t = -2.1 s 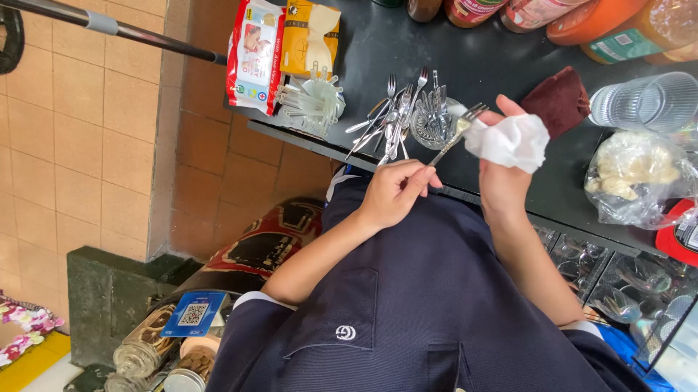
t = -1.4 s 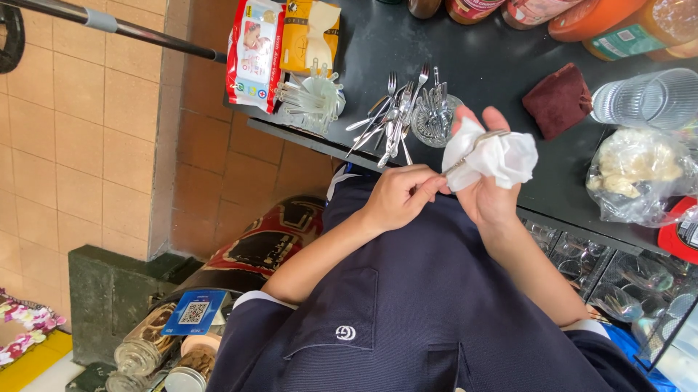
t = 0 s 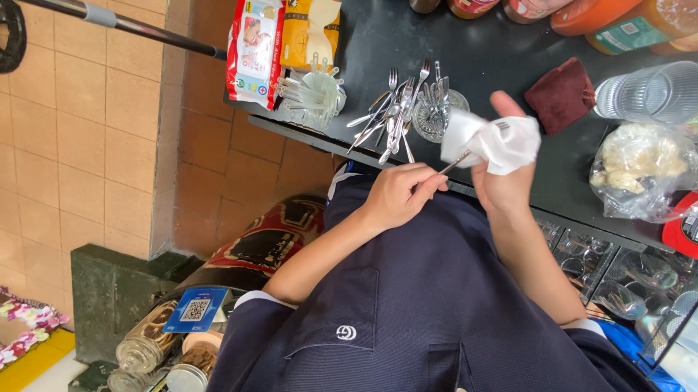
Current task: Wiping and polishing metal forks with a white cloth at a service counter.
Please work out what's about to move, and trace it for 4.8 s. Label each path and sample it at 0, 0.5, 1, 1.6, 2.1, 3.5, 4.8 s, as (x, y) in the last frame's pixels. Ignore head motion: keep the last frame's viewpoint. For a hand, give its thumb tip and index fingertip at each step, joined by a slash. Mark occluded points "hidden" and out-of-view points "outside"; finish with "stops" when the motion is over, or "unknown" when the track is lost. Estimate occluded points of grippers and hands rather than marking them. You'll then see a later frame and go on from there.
white cloth: (493, 142) (541, 114) (514, 125) (507, 127) (492, 128) (411, 157) (361, 176)
metal fork: (460, 159) (399, 129) (398, 119) hidden hidden hidden hidden
metal fork: hidden hidden hidden hidden (409, 113) (366, 171) (321, 183)
left hand: (442, 178)/(442, 187) (390, 153)/(396, 163) (401, 145)/(385, 154) (434, 99)/(414, 98) (386, 110)/(384, 119) (343, 185)/(349, 192) (301, 194)/(305, 199)
right hand: (489, 128)/(500, 101) (536, 116)/(550, 92) (507, 127)/(510, 100) (499, 129)/(503, 97) (487, 128)/(483, 103) (397, 151)/(414, 144) (350, 170)/(355, 154)

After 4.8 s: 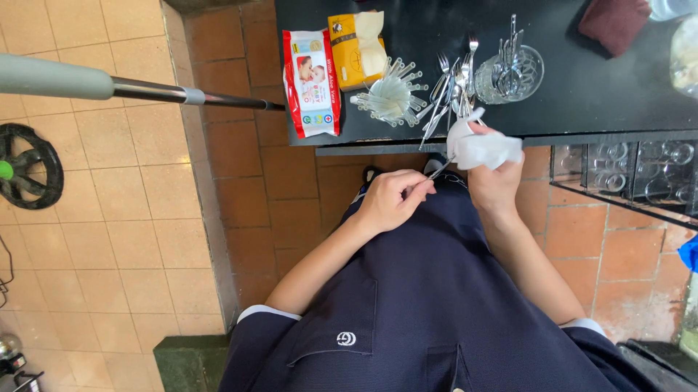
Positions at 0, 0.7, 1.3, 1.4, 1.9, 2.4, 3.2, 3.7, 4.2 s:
white cloth: (482, 146) (460, 135) (458, 126) (460, 133) (455, 129) (463, 131) (463, 122) (437, 139) (484, 133)
metal fork: (445, 166) (431, 158) (425, 153) (425, 155) (423, 150) (426, 157) (421, 154) (416, 157) (447, 158)
left hand: (429, 184)/(430, 189) (419, 180)/(419, 181) (418, 172)/(415, 176) (416, 175)/(413, 179) (412, 170)/(411, 176) (416, 175)/(414, 181) (414, 173)/(416, 181) (420, 168)/(424, 171) (435, 175)/(435, 181)
right hand: (467, 145)/(469, 127) (451, 137)/(437, 124) (447, 133)/(438, 110) (454, 136)/(449, 114) (444, 130)/(442, 110) (453, 133)/(453, 112) (459, 116)/(453, 97) (425, 147)/(411, 139) (471, 132)/(469, 114)

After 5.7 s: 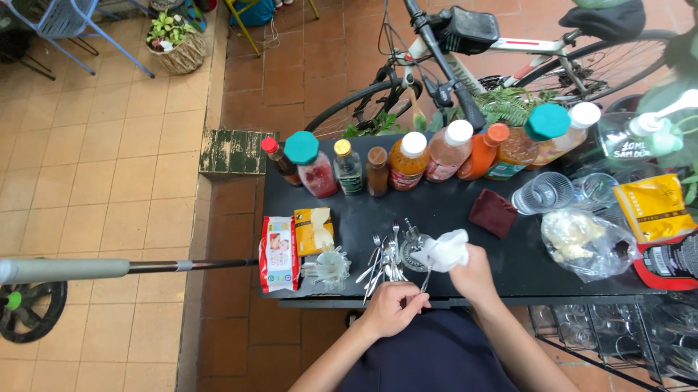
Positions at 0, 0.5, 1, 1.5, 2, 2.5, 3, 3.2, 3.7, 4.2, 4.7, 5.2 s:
white cloth: (444, 252) (467, 241) (481, 233) (485, 220) (485, 215) (487, 211) (481, 216) (476, 223) (501, 206) (462, 233) (487, 227) (467, 245)
metal fork: (428, 277) (458, 263) (469, 255) (469, 239) (470, 235) (472, 231) (469, 241) (467, 243) (468, 232) (459, 228) (470, 244) (449, 260)
left hand: (425, 296)/(424, 306) (458, 276)/(453, 284) (467, 270)/(463, 279) (464, 254)/(458, 263) (466, 250)/(463, 258) (466, 245)/(463, 254) (468, 254)/(465, 261) (468, 255)/(464, 262) (464, 248)/(465, 257) (461, 244)/(463, 253) (465, 257)/(465, 266) (442, 274)/(443, 283)
right hand: (441, 252)/(436, 247) (462, 245)/(461, 239) (476, 236)/(475, 231) (479, 226)/(477, 218) (482, 223)/(480, 216) (486, 221)/(480, 215) (484, 226)/(465, 209) (479, 232)/(462, 216) (505, 203)/(491, 190) (456, 240)/(450, 242) (482, 233)/(478, 221) (461, 241)/(453, 234)

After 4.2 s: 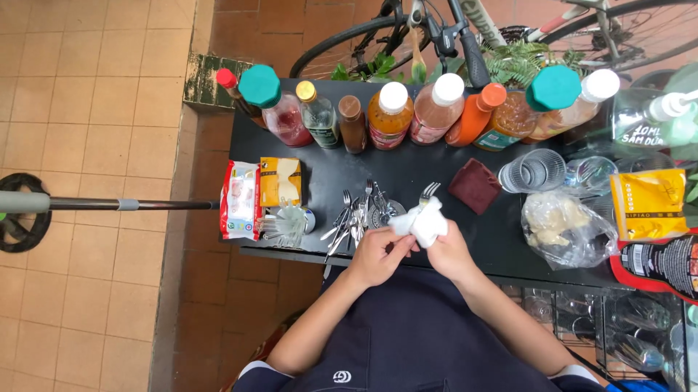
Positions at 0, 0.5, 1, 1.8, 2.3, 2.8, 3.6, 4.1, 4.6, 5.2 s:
white cloth: (422, 222) (451, 219) (423, 237) (367, 254) (334, 260) (337, 259) (330, 261) (301, 274) (322, 265) (322, 271)
metal fork: (414, 221) (423, 240) (399, 253) (339, 268) (318, 269) (318, 276) (302, 286) (289, 282) (295, 293) (306, 287)
left hand: (412, 239)/(414, 247) (414, 253)/(414, 261) (387, 266)/(388, 274) (329, 282)/(330, 290) (317, 284)/(318, 291) (310, 293)/(307, 299) (291, 305)/(293, 308) (287, 297)/(288, 304) (286, 308)/(286, 315) (297, 301)/(299, 305)
right hand: (414, 229)/(408, 229) (443, 224)/(443, 210) (417, 233)/(412, 223) (359, 250)/(361, 244) (328, 264)/(329, 256) (329, 264)/(333, 250) (330, 265)/(325, 262) (297, 281)/(294, 282) (321, 269)/(318, 260) (318, 271)/(315, 256)

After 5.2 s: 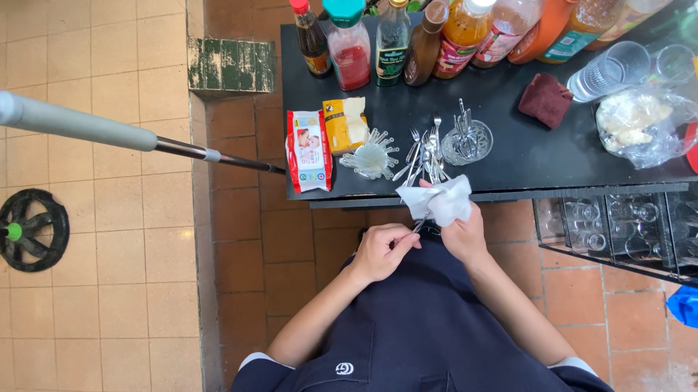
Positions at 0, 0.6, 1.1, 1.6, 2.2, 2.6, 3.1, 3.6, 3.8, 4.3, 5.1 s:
white cloth: (438, 201) (492, 154) (479, 152) (513, 113) (487, 118) (513, 97) (481, 117) (485, 111) (478, 112) (472, 136) (490, 118)
metal fork: (422, 222) (442, 182) (471, 165) (497, 139) (487, 125) (492, 123) (479, 132) (482, 127) (478, 130) (477, 129) (484, 142)
left hand: (416, 237)/(416, 244) (439, 202)/(440, 215) (469, 177)/(468, 187) (493, 159)/(491, 175) (488, 133)/(484, 147) (492, 136)/(486, 151) (482, 139)/(481, 150) (486, 139)/(483, 153) (484, 138)/(483, 151) (485, 144)/(486, 153) (485, 152)/(485, 165)
right hand: (435, 202)/(426, 188) (477, 160)/(482, 134) (480, 153)/(473, 145) (514, 120)/(505, 112) (484, 116)/(476, 115) (499, 103)/(500, 98) (477, 118)/(471, 119) (479, 110)/(476, 113) (475, 115)/(470, 109) (477, 148)/(469, 149) (487, 121)/(481, 113)

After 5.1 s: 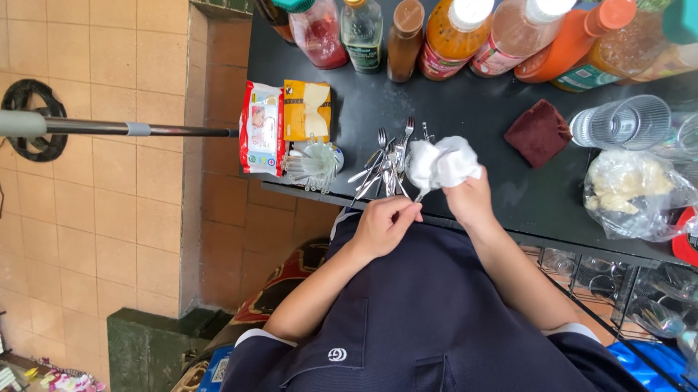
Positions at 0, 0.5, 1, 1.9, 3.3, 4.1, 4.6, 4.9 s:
white cloth: (443, 163) (449, 162) (427, 191) (463, 171) (457, 161) (408, 216) stops
metal fork: (422, 194) (425, 202) (421, 202) (439, 199) (427, 196) (393, 200) (392, 202) (376, 197)
left hand: (418, 207)/(416, 217) (424, 214)/(416, 224) (423, 211)/(426, 217) (430, 217)/(422, 227) (422, 212)/(413, 222) (395, 196)/(395, 193) (396, 192)/(397, 190) (381, 179)/(381, 181)
right hand: (439, 166)/(435, 156) (443, 162)/(441, 153) (424, 198)/(421, 196) (455, 168)/(451, 168) (443, 162)/(447, 153) (404, 214)/(401, 215) (406, 207)/(404, 207) (404, 208)/(400, 206)

